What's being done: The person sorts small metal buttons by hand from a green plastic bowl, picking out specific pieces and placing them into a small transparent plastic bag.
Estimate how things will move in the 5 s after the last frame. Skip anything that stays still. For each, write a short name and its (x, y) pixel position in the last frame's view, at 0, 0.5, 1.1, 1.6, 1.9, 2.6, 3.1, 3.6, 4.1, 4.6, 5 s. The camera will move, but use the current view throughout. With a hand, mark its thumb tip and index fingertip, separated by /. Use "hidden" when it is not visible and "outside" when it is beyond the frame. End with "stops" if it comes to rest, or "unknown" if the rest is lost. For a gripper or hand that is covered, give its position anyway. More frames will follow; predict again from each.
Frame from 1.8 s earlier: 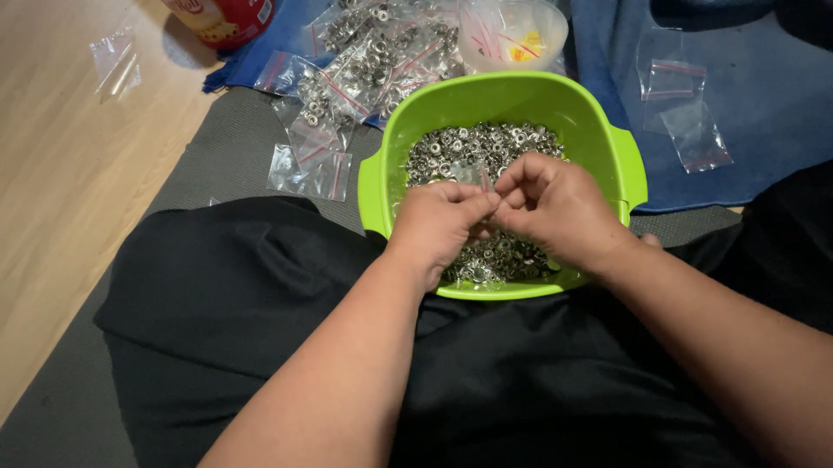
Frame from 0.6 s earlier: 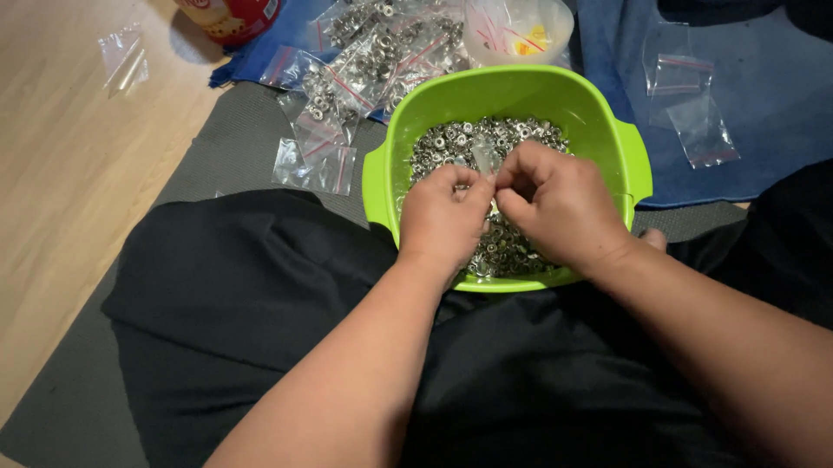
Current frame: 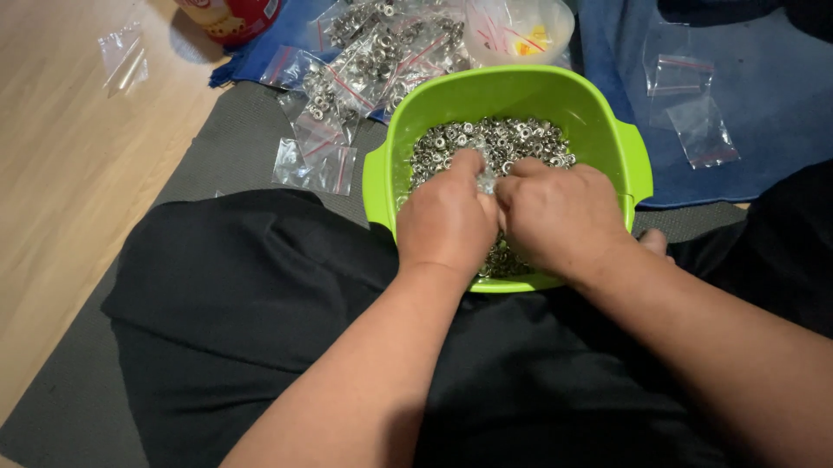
small transparent zip bag: (485, 178) (481, 170) (480, 181) (485, 191) (482, 186) (478, 198) (452, 172) (460, 178) (469, 186) stops
left hand: (473, 190)/(476, 175) (488, 203)/(487, 180) (456, 195)/(465, 192) (466, 201)/(473, 196) (467, 205)/(484, 164) (483, 226)/(492, 185) (464, 188)/(453, 164) (470, 198)/(460, 174) (480, 206)/(470, 180) (469, 205)/(463, 176) (463, 208)/(469, 179)
right hand: (508, 204)/(517, 206) (505, 212)/(506, 201) (487, 231)/(495, 220) (496, 232)/(506, 232) (496, 202)/(502, 206) (494, 207)/(501, 218) (524, 243)/(488, 206) (517, 233)/(504, 229) (535, 202)/(526, 205) (499, 222)/(495, 212) (465, 190)/(451, 181)

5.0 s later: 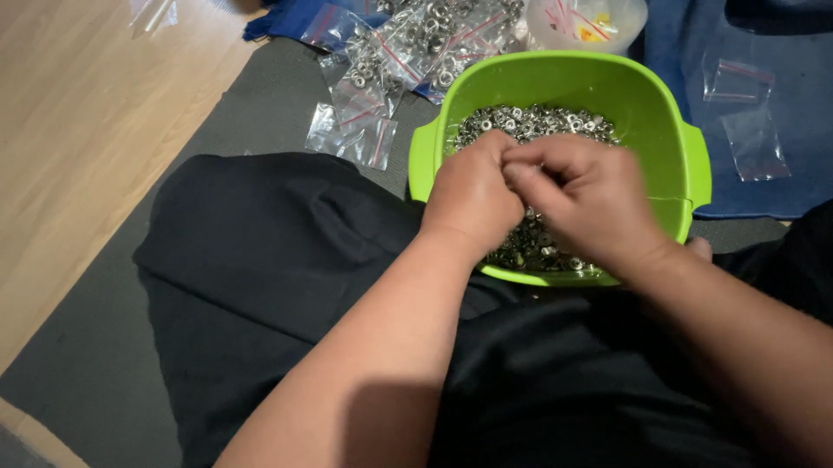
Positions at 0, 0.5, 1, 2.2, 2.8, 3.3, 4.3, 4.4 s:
small transparent zip bag: (514, 170) (516, 174) (516, 181) (520, 177) (519, 175) (521, 180) (524, 184) (524, 186)
left hand: (511, 191)/(518, 163) (510, 196)/(515, 168) (506, 205)/(514, 173) (509, 198)/(514, 170) (510, 193)/(512, 173) (519, 197)/(513, 175) (524, 205)/(519, 179) (524, 206)/(524, 182)
right hand: (519, 173)/(505, 163) (600, 175)/(597, 174) (557, 158)/(558, 146) (562, 140)/(561, 139) (546, 137)/(540, 127) (532, 178)/(539, 176) (524, 183)/(522, 171) (526, 186)/(530, 171)

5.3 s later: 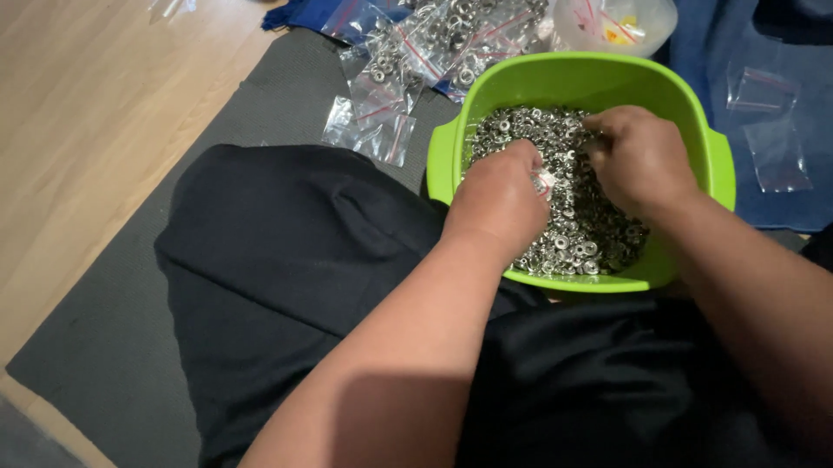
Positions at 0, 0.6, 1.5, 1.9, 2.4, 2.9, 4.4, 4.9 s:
right hand: (599, 151)/(590, 126) (602, 147)/(601, 153) (607, 143)/(609, 148) (545, 173)/(537, 183) (624, 146)/(600, 130) (612, 150)/(620, 128) (604, 158)/(598, 147) (593, 162)/(591, 148)

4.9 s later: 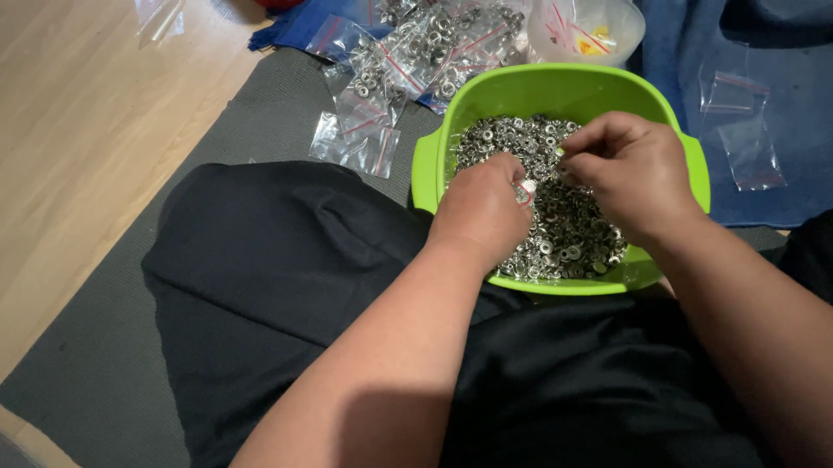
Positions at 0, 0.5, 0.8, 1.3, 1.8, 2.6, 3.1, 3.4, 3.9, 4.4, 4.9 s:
right hand: (574, 166)/(571, 152) (594, 140)/(610, 131) (550, 169)/(564, 151) (594, 143)/(576, 123) (580, 181)/(571, 169) (558, 182)/(525, 162) (591, 150)/(587, 131) (594, 156)/(589, 133) (592, 143)/(586, 132) (594, 161)/(586, 145) (574, 186)/(564, 172)

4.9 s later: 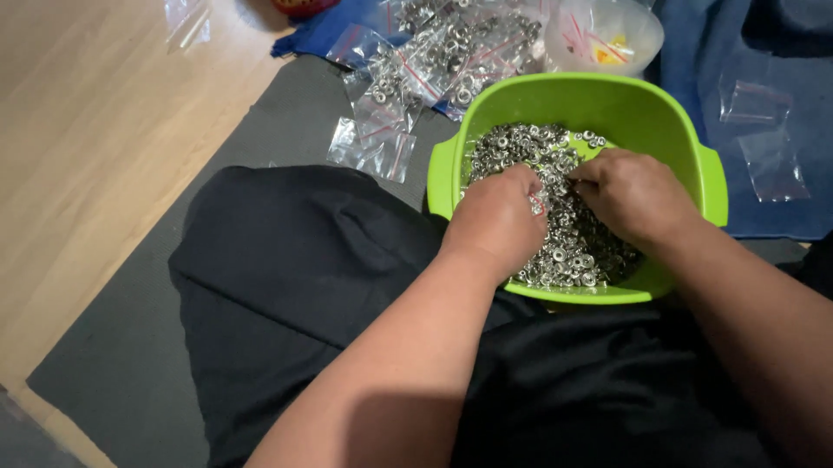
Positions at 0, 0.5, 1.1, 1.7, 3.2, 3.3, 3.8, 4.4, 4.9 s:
small transparent zip bag: (538, 202) (535, 197) (535, 194) (542, 194) (527, 181) (530, 182) (533, 195) (535, 203) (533, 207)
left hand: (533, 217)/(531, 195) (533, 211)/(527, 188) (531, 212)/(530, 188) (539, 209)/(536, 188) (533, 196)/(526, 177) (532, 195)/(526, 175) (534, 209)/(531, 188) (532, 220)/(532, 193) (528, 225)/(526, 198)
right hand: (588, 193)/(578, 178) (578, 180)/(581, 173) (599, 148)/(594, 142) (582, 171)/(579, 161) (597, 190)/(579, 177) (590, 204)/(579, 192) (583, 236)/(575, 231) (572, 223)/(573, 231) (572, 223)/(564, 221)

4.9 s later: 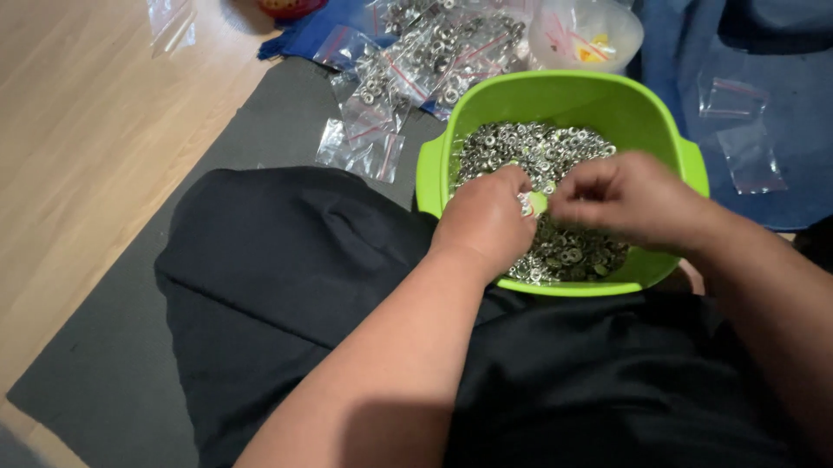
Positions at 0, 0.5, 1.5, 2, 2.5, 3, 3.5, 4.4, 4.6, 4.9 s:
small transparent zip bag: (526, 204) (525, 208) (525, 200) (529, 202) (525, 203) (523, 198) (524, 197) (516, 186) stops
left hand: (521, 222)/(519, 195) (527, 224)/(520, 196) (526, 216)/(520, 189) (522, 217)/(520, 195) (520, 219)/(521, 193) (521, 215)/(521, 192) (522, 215)/(524, 194) (528, 203)/(520, 180) (525, 204)/(521, 182) (519, 205)/(520, 181)
right hand: (565, 219)/(557, 217) (562, 253)/(556, 248) (524, 270)/(540, 258) (550, 187)/(544, 183) (593, 257)/(572, 224) (609, 167)/(597, 158) (581, 217)/(580, 207) (514, 249)/(502, 236) (544, 219)/(531, 209) (601, 172)/(587, 157)

